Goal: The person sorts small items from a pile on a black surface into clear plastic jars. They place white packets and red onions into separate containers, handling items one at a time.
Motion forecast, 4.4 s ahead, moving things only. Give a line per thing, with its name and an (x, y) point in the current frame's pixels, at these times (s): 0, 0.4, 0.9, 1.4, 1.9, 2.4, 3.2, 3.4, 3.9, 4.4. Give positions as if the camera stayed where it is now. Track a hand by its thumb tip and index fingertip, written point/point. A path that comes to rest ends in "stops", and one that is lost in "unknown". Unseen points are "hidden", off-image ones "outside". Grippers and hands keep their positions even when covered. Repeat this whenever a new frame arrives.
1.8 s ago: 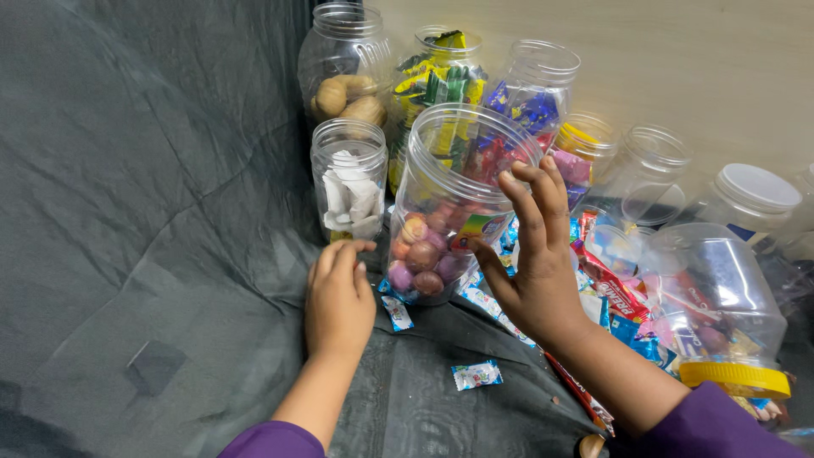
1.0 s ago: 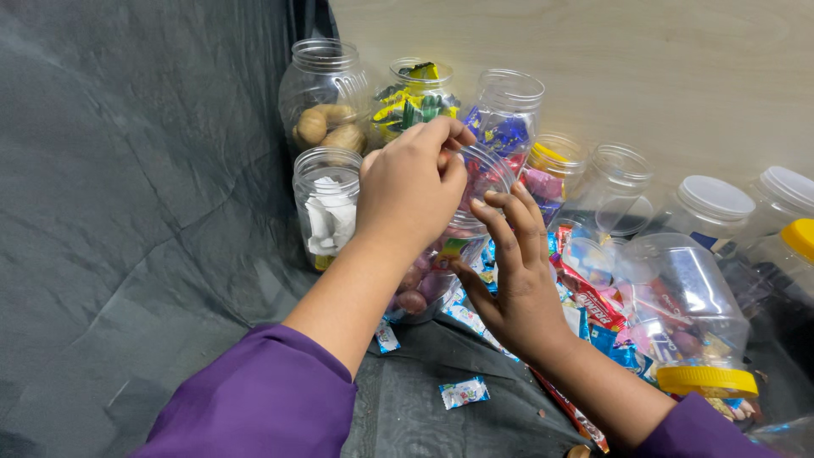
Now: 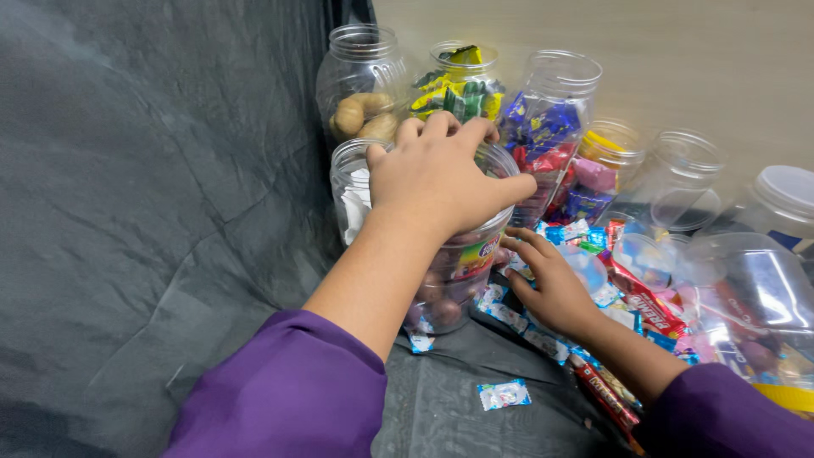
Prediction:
clear onion jar with colorful label: (455, 248) (443, 244) (444, 246) (445, 244) (439, 242) (435, 232) (446, 233) (444, 232) (441, 234) (419, 228)
bunch of blue and white wrapped candies: (528, 324) (540, 321) (534, 312) (534, 312) (537, 317) (556, 342) (599, 313) (551, 337) (599, 320) (585, 320)
left hand: (524, 192)/(488, 137) (497, 195)/(467, 140) (499, 206)/(470, 138) (504, 212)/(480, 141) (496, 193)/(463, 137) (485, 159)/(436, 117) (507, 168)/(460, 118) (508, 168)/(460, 120) (507, 174)/(460, 123) (467, 176)/(423, 112)
right hand: (507, 277)/(502, 243) (464, 284)/(448, 244) (445, 259)/(424, 231) (450, 264)/(425, 243) (480, 295)/(450, 266) (489, 321)/(487, 304) (496, 342)/(482, 317) (516, 307)/(512, 289) (490, 318)/(489, 294) (471, 344)/(454, 299)

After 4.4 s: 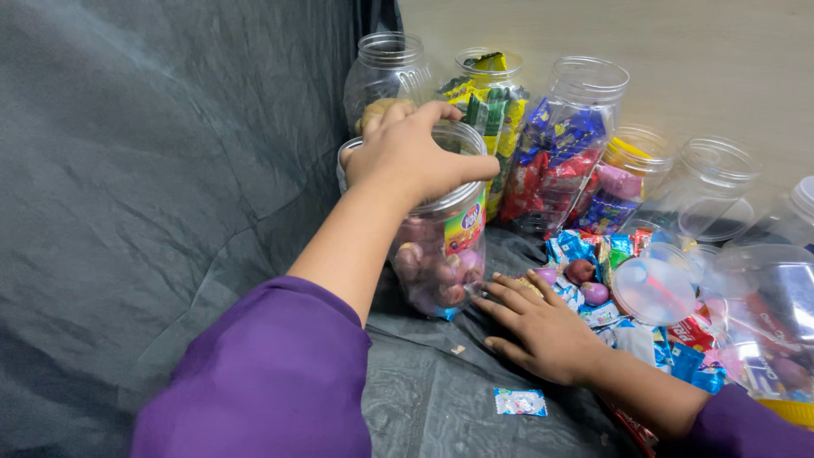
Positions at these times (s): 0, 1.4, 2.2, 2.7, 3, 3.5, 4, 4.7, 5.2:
clear onion jar with colorful label: (440, 223) (472, 237) stops
small pinkish-purple onion: (544, 276) (544, 276) (544, 276) (540, 275) (559, 216) (551, 149) hidden hidden hidden
small reddish-pink onion: hidden hidden (576, 321) (576, 321) (576, 321) (576, 321) (576, 321) (578, 325) (604, 187)
bunch of blue and white wrapped candies: (610, 328) (614, 323) (585, 329) stops
left hand: (489, 174)/(451, 112) (539, 196)/(502, 132) (542, 192)/(509, 128) (556, 164)/(529, 129) (558, 156)/(518, 115) (544, 192)/(524, 110) (552, 183)/(526, 130) (559, 191)/(526, 134) (561, 196)/(524, 109)
right hand: (489, 343)/(476, 297) (523, 366)/(479, 333) (578, 295)/(545, 264) (542, 282)/(520, 259) (546, 227)/(551, 205) (552, 156)/(535, 134) (576, 171)/(544, 149) (578, 346)/(557, 317) (596, 182)/(576, 167)

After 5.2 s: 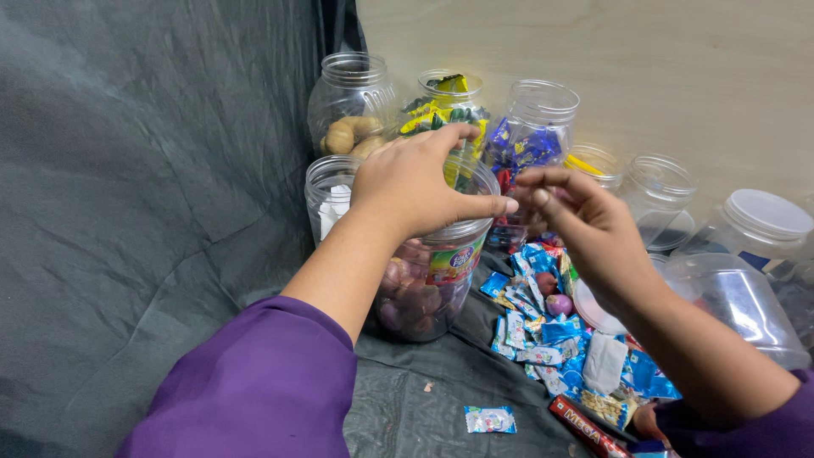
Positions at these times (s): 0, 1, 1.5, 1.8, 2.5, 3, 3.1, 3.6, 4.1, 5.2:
small dark red onion: (544, 282) (544, 282) (543, 286) (543, 288) (537, 222) (470, 162) (470, 164) hidden hidden hidden
left hand: (510, 212)/(472, 130) (493, 207)/(469, 150) (507, 211)/(471, 148) (508, 211)/(472, 151) (507, 213)/(470, 154) (480, 207)/(460, 172) (483, 196)/(464, 165) (487, 205)/(472, 151) (508, 207)/(470, 156) (500, 209)/(468, 160)
right hand: (541, 199)/(523, 184) (494, 178)/(504, 134) (534, 305)/(533, 263) (533, 303)/(539, 278) (530, 236)/(529, 205) (465, 207)/(453, 146) (459, 218)/(448, 155) (464, 235)/(469, 164) (522, 342)/(521, 286) (529, 192)/(517, 149)

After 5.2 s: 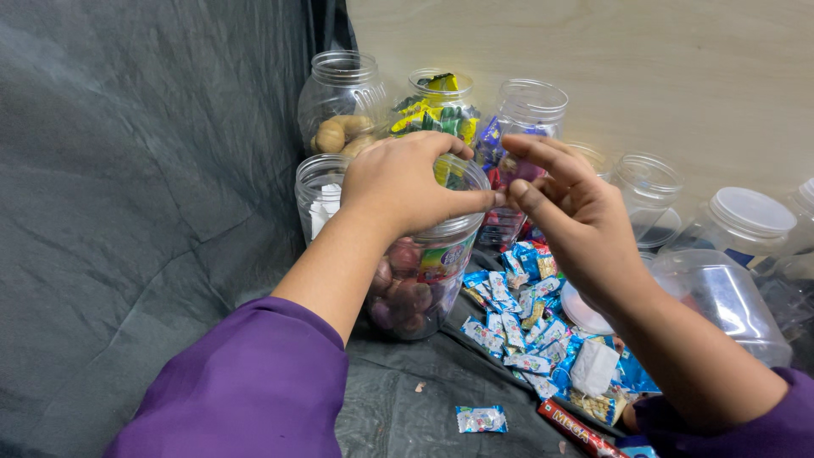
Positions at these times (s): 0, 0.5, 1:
small purple onion: hidden (460, 175) (392, 271)
left hand: (491, 207)/(459, 158) (474, 201)/(457, 154) (481, 202)/(461, 157)
right hand: (520, 189)/(508, 147) (447, 232)/(439, 166) (461, 271)/(472, 187)

